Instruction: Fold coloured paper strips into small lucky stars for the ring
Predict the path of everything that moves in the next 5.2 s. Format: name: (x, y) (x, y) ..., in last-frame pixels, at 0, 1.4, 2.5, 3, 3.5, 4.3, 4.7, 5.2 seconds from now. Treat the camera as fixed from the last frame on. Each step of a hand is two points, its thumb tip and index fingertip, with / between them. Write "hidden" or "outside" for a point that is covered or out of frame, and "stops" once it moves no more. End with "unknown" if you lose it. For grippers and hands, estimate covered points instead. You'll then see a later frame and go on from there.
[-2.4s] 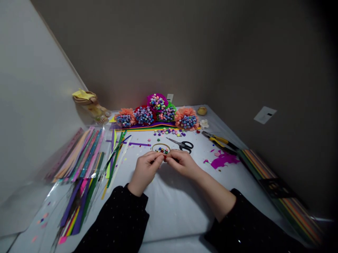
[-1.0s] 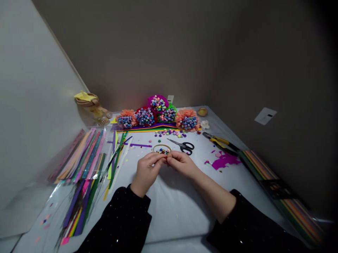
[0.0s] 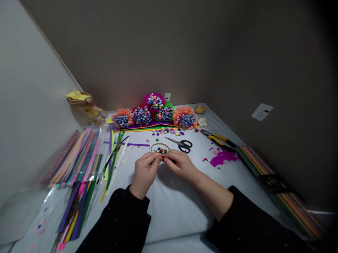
left hand: (161, 157)/(164, 157) (161, 158)/(165, 157) (158, 156)/(162, 154) (159, 157)/(162, 154) (160, 157)/(162, 157) (160, 160)/(163, 161) (159, 159)/(162, 161) (148, 154)/(152, 150)
right hand: (165, 160)/(163, 163) (166, 160)/(165, 164) (166, 158)/(163, 157) (167, 157)/(164, 157) (167, 156)/(162, 156) (168, 157)/(162, 160) (167, 160)/(162, 161) (169, 148)/(168, 149)

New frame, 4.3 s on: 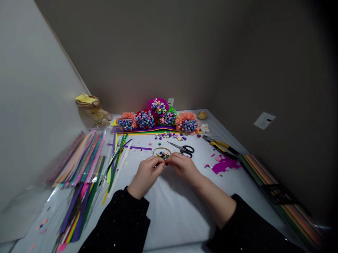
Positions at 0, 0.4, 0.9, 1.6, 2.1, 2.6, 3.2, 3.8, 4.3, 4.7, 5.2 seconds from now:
black-handled scissors: (183, 149) (183, 149) (183, 149) (181, 152) (211, 165) (205, 184) stops
red foil paper strip: hidden hidden hidden hidden hidden (196, 132) (196, 145) (165, 156) (157, 155) (155, 157) (155, 158)
left hand: (163, 164)/(166, 165) (162, 164)/(165, 166) (151, 158)/(154, 154) (153, 157)/(157, 155) (154, 156)/(157, 155) (155, 156)/(158, 156) (156, 154)/(159, 154) (161, 159)/(162, 156) (154, 155)/(156, 152) (157, 159)/(154, 152) (157, 156)/(157, 154)
right hand: (171, 162)/(165, 165) (169, 164)/(164, 166) (171, 153)/(170, 153) (182, 155)/(178, 153) (206, 159)/(203, 158) (197, 136)/(194, 133) (199, 144)/(199, 143) (171, 158)/(170, 153) (168, 168)/(166, 168) (169, 171)/(168, 172) (168, 170)/(166, 173)

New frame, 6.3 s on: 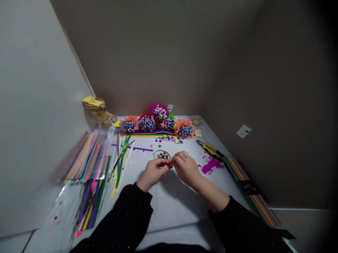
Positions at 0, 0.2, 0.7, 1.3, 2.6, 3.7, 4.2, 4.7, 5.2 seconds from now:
red foil paper strip: (170, 164) (170, 169) (166, 160) (164, 159) (167, 162) stops
left hand: (171, 166)/(171, 165) (171, 169)/(172, 169) (165, 161)/(164, 159) (164, 160)/(165, 158) (165, 162)/(166, 163) stops
right hand: (173, 162)/(170, 164) (180, 153)/(176, 155) (194, 147)/(191, 145) (167, 159)/(165, 159) (168, 163)/(169, 164) stops

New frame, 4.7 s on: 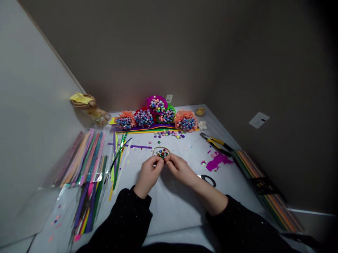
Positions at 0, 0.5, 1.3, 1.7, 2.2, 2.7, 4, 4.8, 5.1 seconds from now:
left hand: (162, 161)/(163, 164) (163, 162)/(164, 164) (159, 158)/(162, 152) (163, 163)/(165, 156) (167, 165)/(168, 168) (166, 164)/(166, 169) (166, 164)/(167, 166) (164, 164)/(166, 163) (165, 164)/(167, 163)

